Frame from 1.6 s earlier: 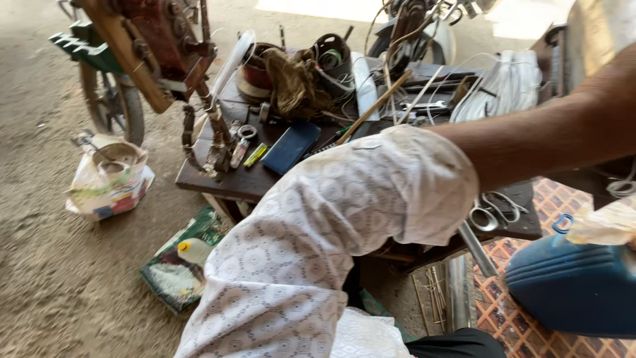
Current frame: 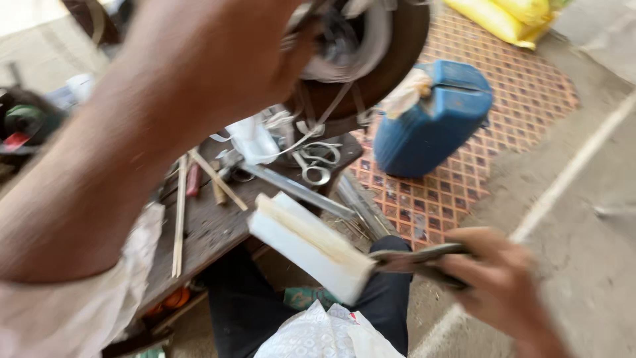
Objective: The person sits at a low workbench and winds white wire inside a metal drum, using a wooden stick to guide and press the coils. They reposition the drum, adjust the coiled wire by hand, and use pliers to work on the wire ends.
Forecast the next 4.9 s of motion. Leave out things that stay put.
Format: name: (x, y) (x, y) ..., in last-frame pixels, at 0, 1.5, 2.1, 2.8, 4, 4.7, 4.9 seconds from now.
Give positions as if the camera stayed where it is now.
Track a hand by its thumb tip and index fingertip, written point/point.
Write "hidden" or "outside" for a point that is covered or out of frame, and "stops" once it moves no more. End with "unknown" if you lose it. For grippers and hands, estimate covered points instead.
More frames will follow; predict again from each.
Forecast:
metal drum with white wire coils: (363, 50) (280, 13) outside outside (301, 52) stops
thin pale wooden stick: (219, 180) (219, 180) (219, 180) (219, 180) (219, 180) (253, 209) (288, 246)
dark metal pliers: (417, 263) hidden hidden hidden (231, 173) stops
short folded white insulation sheet: (310, 247) (177, 139) stops
left hand: (303, 39)/outside (260, 148)/(244, 106) (271, 158)/(284, 119) (297, 45)/outside (175, 199)/(166, 182) (272, 272)/(287, 255) outside/(357, 342)
right hand: (443, 274)/(448, 261) (309, 187)/(315, 182) (309, 118)/(306, 47) (306, 101)/(306, 50) (328, 187)/(336, 171) (327, 263)/(322, 254) (333, 271)/(318, 287)

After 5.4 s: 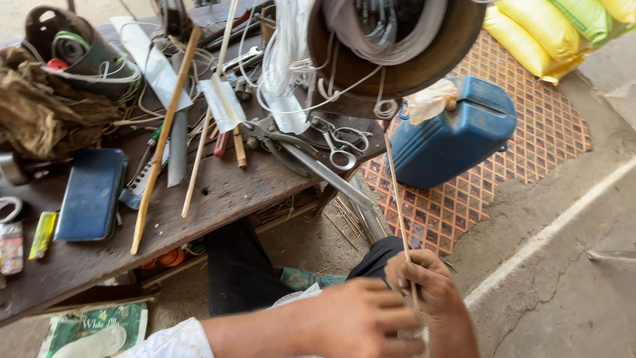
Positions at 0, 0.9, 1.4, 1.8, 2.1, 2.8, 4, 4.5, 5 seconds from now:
metal drum with white wire coils: (393, 35) outside outside outside outside outside outside outside outside
thin pale wooden stick: (401, 219) (564, 289) (549, 164) (522, 156) (536, 168) (456, 214) (445, 215) (438, 195) (438, 194)
left hand: (388, 352)/(402, 337) (415, 135)/(407, 17) (404, 130)/(403, 26) (393, 118)/(408, 53) (391, 107)/(404, 52) (409, 63)/(409, 54) (409, 101)/(423, 68) (409, 105)/(415, 82) (405, 89)/(416, 55)
right hand: (413, 269)/(407, 284) (575, 296)/(561, 285) (469, 108)/(479, 96) (456, 97)/(439, 76) (453, 89)/(432, 72) (419, 118)/(407, 101) (419, 118)/(414, 99) (417, 123)/(417, 113) (419, 110)/(423, 99)

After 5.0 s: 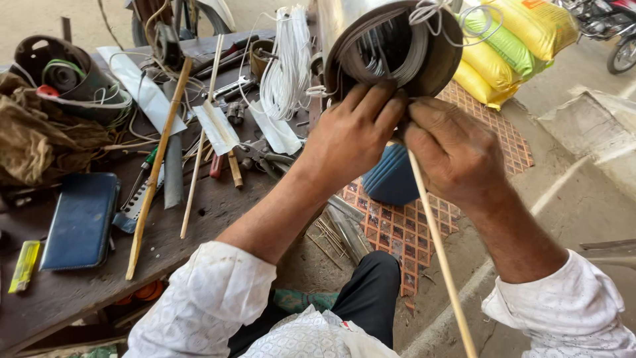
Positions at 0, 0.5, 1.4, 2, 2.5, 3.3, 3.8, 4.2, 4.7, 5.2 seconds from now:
metal drum with white wire coils: (390, 45) (388, 35) (379, 8) (385, 8) (382, 10) (385, 22) (385, 22) (366, 30) (383, 36) (382, 30)
thin pale wooden stick: (425, 204) (425, 188) (460, 192) (480, 92) (447, 72) (384, 200) (595, 260) (446, 221) (468, 214) (490, 237)
left hand: (393, 116)/(401, 89) (390, 111)/(396, 91) (369, 141)/(373, 125) (375, 144)/(380, 129) (375, 143)/(382, 124) (366, 153)/(366, 136) (382, 77)/(375, 69) (375, 51)/(394, 8) (338, 29)/outside (324, 67)/(308, 14)
right hand: (407, 132)/(411, 124) (407, 117)/(410, 111) (402, 77)/(415, 66) (424, 67)/(429, 53) (413, 69)/(418, 64) (386, 141)/(379, 126) (497, 213)/(500, 206) (398, 227)/(397, 221) (398, 225)/(396, 214) (448, 224)/(459, 214)

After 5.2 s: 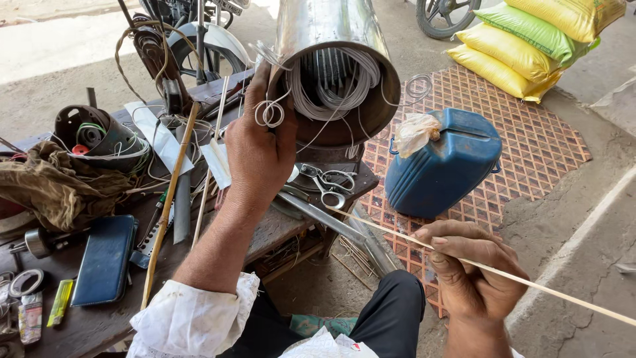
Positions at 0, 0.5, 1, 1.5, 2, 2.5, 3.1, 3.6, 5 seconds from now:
metal drum with white wire coils: (333, 65) (334, 73) (334, 73) (332, 58) (325, 46) (325, 44) (324, 47) (327, 42) (327, 41)
thin pale wooden stick: (477, 265) (470, 256) (458, 253) (475, 260) (500, 276) (472, 262) (478, 210) (462, 170) (447, 181)
left hand: (288, 106)/(262, 62) (268, 166)/(271, 128) (311, 211)/(311, 193) (351, 163)/(329, 97) (350, 148)/(334, 105) (333, 152)/(331, 103) (324, 138)/(326, 100) (335, 144)/(329, 103) (333, 146)/(331, 102)
right hand: (432, 251)/(441, 239) (435, 246)/(438, 238) (429, 245)/(432, 236) (478, 272)/(478, 256) (425, 260)/(426, 240) (408, 248)/(406, 236) (465, 206)/(473, 191) (373, 121)/(379, 114) (365, 123)/(374, 117)

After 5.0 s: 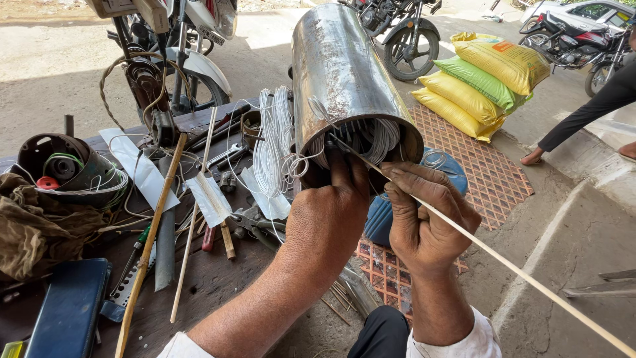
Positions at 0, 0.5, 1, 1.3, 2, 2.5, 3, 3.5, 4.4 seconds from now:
metal drum with white wire coils: (350, 99) (351, 99) (352, 115) stops
thin pale wooden stick: (472, 239) (469, 243) (430, 251) (372, 271) (344, 267) (338, 260) (345, 258) (338, 243) (344, 240)
left hand: (345, 192)/(347, 152) (345, 195)/(346, 151) (361, 244)/(349, 195) (339, 272)/(344, 243) (348, 292)/(353, 273) (348, 248)/(344, 235) (360, 244)/(352, 251) (336, 241)/(344, 236) (342, 283)/(366, 251)
right hand: (390, 178)/(399, 174) (386, 182)/(397, 176) (364, 192)/(373, 184) (342, 207)/(344, 199) (316, 222)/(332, 215) (319, 195)/(329, 187) (318, 203)/(333, 201) (322, 196)/(331, 184) (264, 253)/(269, 242)

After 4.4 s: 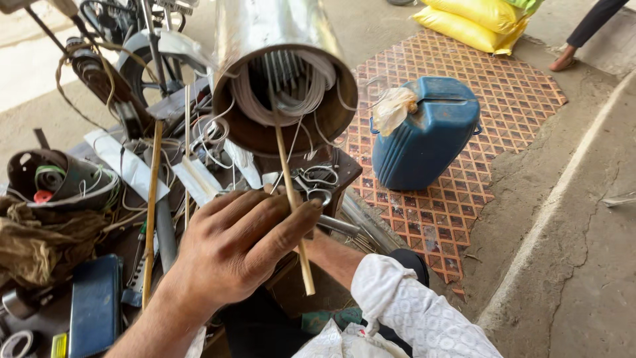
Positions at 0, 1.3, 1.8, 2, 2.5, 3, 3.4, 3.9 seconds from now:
dark metal pliers: hidden hidden hidden (336, 275) (371, 287) (377, 321) (345, 295) (353, 267)
left hand: (300, 237)/(314, 200) (285, 228)/(303, 173) (295, 241)/(319, 194) (295, 218)/(318, 179) (305, 207)/(309, 181) (302, 205)/(307, 182) (299, 205)/(308, 180) (290, 206)/(303, 176)
right hand: (258, 220)/(259, 209) (256, 238)/(258, 214) (301, 273)/(292, 253) (338, 299)/(345, 277) (355, 278)/(361, 291) (347, 287)/(372, 293) (327, 278)/(334, 298) (345, 256)/(350, 235)

